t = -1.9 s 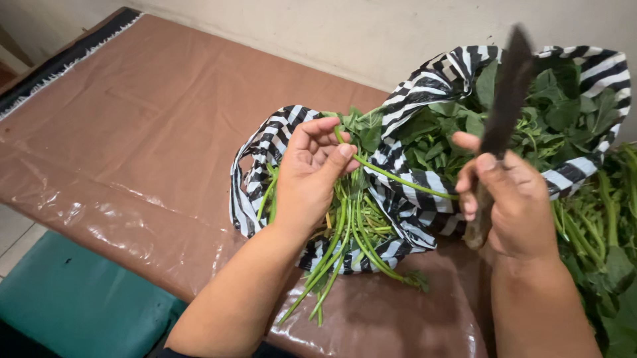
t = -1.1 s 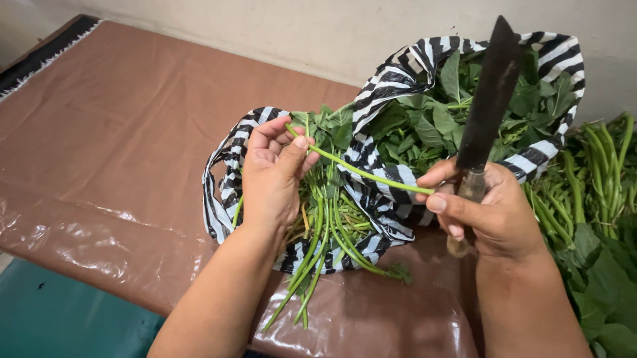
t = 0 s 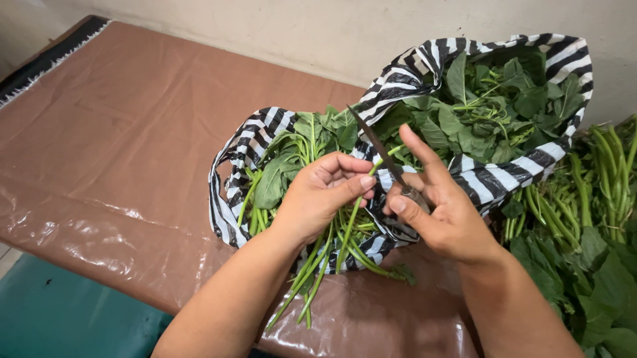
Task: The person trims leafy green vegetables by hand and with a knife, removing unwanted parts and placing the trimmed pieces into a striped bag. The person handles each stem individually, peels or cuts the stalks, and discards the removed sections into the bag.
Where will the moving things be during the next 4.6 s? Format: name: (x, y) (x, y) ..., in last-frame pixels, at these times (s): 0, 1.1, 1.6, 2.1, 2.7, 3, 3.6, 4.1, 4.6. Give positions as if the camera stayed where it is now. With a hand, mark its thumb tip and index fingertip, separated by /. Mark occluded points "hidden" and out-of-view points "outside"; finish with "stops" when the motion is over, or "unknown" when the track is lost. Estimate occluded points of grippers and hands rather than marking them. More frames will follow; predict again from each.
knife with wooden handle: (391, 167) (390, 182) (420, 154) (420, 150) (460, 137) (497, 133) (493, 103) (428, 177) (437, 174)
bare green stem: (356, 207) (350, 218) (380, 194) (391, 198) (417, 226) hidden hidden hidden hidden
left hand: (364, 180)/(368, 170) (368, 185)/(369, 178) (376, 199)/(383, 183) (386, 212)/(390, 194) (411, 241)/(417, 225) (330, 170)/(326, 146) (277, 175)/(267, 166) (294, 159)/(281, 149) (331, 207)/(305, 198)
right hand: (395, 204)/(407, 133) (399, 182)/(389, 164) (431, 163)/(428, 150) (428, 161)/(427, 155) (463, 146)/(462, 152) (518, 125)/(498, 138) (518, 76)/(487, 86) (443, 154)/(402, 156) (450, 154)/(414, 153)

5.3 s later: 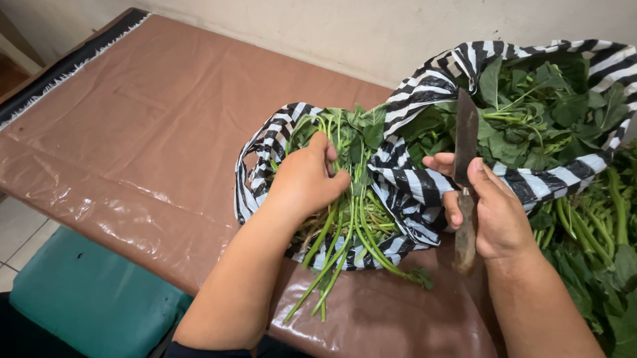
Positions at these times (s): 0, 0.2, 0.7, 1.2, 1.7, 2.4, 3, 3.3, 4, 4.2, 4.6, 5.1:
knife with wooden handle: (464, 179) (464, 179) (468, 176) (474, 175) (489, 172) (441, 188) (429, 188) (425, 192) (423, 197) (423, 196) (472, 177) (553, 144)
leafy green stalk: (331, 179) (337, 163) (360, 150) (400, 177) (435, 196) (417, 186) (415, 191) (414, 194) (414, 196) (415, 198) (415, 195) (386, 159)
left hand: (344, 174)/(328, 157) (348, 170)/(334, 147) (362, 159)/(355, 121) (395, 185)/(398, 157) (423, 220)/(433, 197) (408, 205)/(409, 179) (407, 204)/(414, 189) (406, 207)/(410, 191) (407, 209)/(410, 194) (410, 213)/(412, 197) (412, 210)/(411, 191) (386, 170)/(386, 152)
right hand: (478, 159)/(442, 158) (478, 160)/(443, 159) (477, 163)/(442, 162) (450, 180)/(442, 169) (452, 181)/(446, 171) (463, 192)/(421, 170) (446, 194)/(423, 180) (441, 196)/(421, 180) (438, 198)/(426, 187) (433, 199)/(426, 188) (433, 196)/(428, 188) (578, 155)/(558, 142)

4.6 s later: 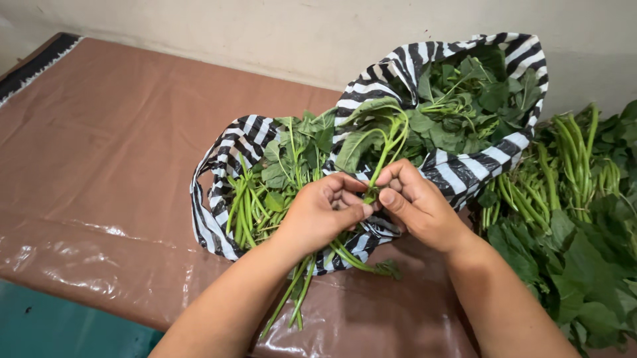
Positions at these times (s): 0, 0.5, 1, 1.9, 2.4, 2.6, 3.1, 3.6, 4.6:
knife with wooden handle: (417, 171) (480, 133) (570, 91) (368, 168) (362, 173) (361, 170) (406, 130) (449, 92) (421, 41)
leafy green stalk: (370, 194) (339, 163) (315, 161) (351, 180) (349, 189) (351, 189) (356, 189) (326, 164) (307, 163)
left hand: (369, 209)/(366, 191) (339, 173)/(339, 156) (307, 152)/(314, 140) (345, 167)/(359, 160) (341, 168)/(352, 164) (343, 169)/(354, 164) (350, 171)/(356, 164) (317, 155)/(322, 143) (308, 163)/(304, 148)
right hand: (385, 193)/(381, 186) (500, 141)/(485, 131) (607, 93)/(575, 87) (379, 171)/(357, 150) (371, 174)/(355, 157) (370, 173)/(359, 160) (369, 172)/(367, 163) (458, 60)/(441, 73) (394, 38)/(402, 7)

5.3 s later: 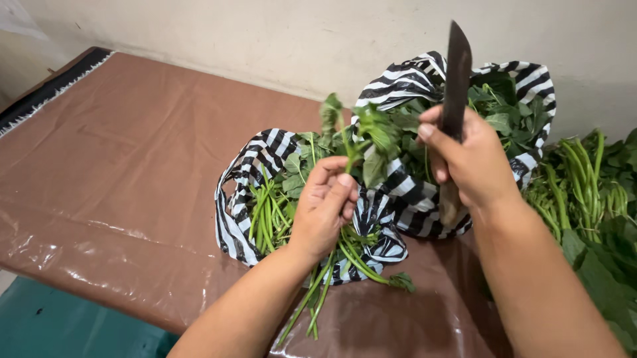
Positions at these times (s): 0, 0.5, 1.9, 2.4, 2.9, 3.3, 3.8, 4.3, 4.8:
knife with wooden handle: (452, 124) (438, 173) (447, 163) (425, 174) (464, 162) (466, 162) (426, 176) (420, 176) (444, 164)
leafy green stalk: (346, 177) (375, 188) (400, 212) (391, 204) (377, 190) (380, 190) (386, 200) (388, 202) (393, 202)
left hand: (345, 179)/(348, 165) (375, 193)/(379, 187) (394, 222)/(407, 195) (386, 211)/(399, 187) (374, 199)/(383, 172) (377, 198)/(387, 176) (381, 209)/(394, 187) (388, 212)/(398, 188) (386, 214)/(395, 198)
right hand: (424, 129)/(426, 120) (458, 171)/(418, 150) (459, 156)/(452, 163) (439, 174)/(412, 158) (485, 157)/(448, 145) (485, 146)/(461, 129) (441, 173)/(416, 160) (430, 175)/(420, 177) (457, 161)/(444, 167)

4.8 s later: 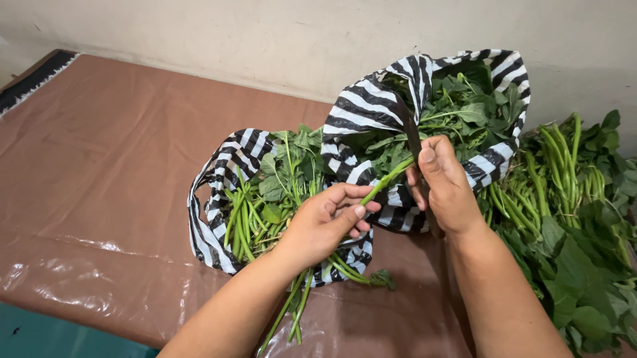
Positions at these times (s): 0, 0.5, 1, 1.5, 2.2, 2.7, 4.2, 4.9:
knife with wooden handle: (417, 154) (411, 153) (394, 165) (424, 146) (422, 148) (412, 154) (411, 152) (415, 156)
leafy green stalk: (368, 197) (358, 188) (363, 191) (377, 194) (375, 198) (364, 193) (384, 202) (371, 196)
left hand: (362, 209)/(371, 192) (353, 196)/(364, 182) (358, 195)/(371, 181) (371, 213)/(378, 187) (369, 215)/(378, 187) (363, 202)/(369, 178) (372, 216)/(384, 195) (364, 203)/(373, 184)
right hand: (429, 150)/(418, 158) (423, 151)/(404, 143) (403, 163)/(393, 156) (436, 145)/(427, 147) (436, 142)/(425, 149) (424, 151)/(401, 140) (422, 149)/(417, 154) (427, 154)/(413, 152)

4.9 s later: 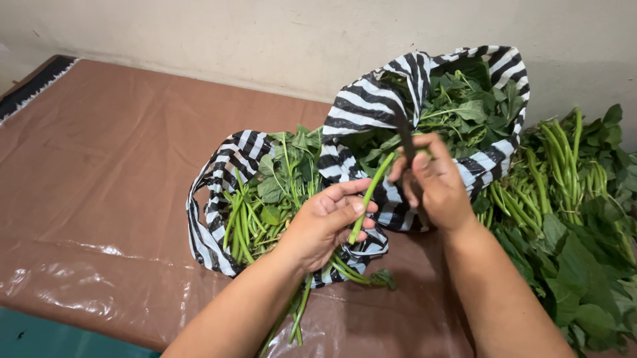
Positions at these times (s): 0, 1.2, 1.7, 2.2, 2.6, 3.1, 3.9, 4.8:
knife with wooden handle: (410, 157) (387, 169) (449, 140) (427, 161) (436, 106) (477, 83) (566, 111) (582, 107)
leafy green stalk: (367, 197) (380, 209) (361, 200) (320, 173) (307, 183) (289, 199) hidden hidden
large black-and-white striped bag of leaves: (424, 135) (424, 135) (424, 135) (424, 135) (432, 141) (435, 146) (449, 137) (446, 135)
left hand: (360, 205)/(370, 185) (372, 213)/(380, 201) (356, 203)/(362, 181) (307, 194)/(315, 166) (301, 170)/(295, 148) (442, 195)/(450, 176) (416, 106)/(413, 70) (448, 103)/(461, 54)
right hand: (422, 154)/(408, 153) (393, 167)/(391, 163) (467, 131)/(453, 125) (441, 130)/(410, 139) (447, 66)/(416, 84) (451, 59)/(447, 64) (519, 120)/(557, 89) (537, 117)/(565, 92)

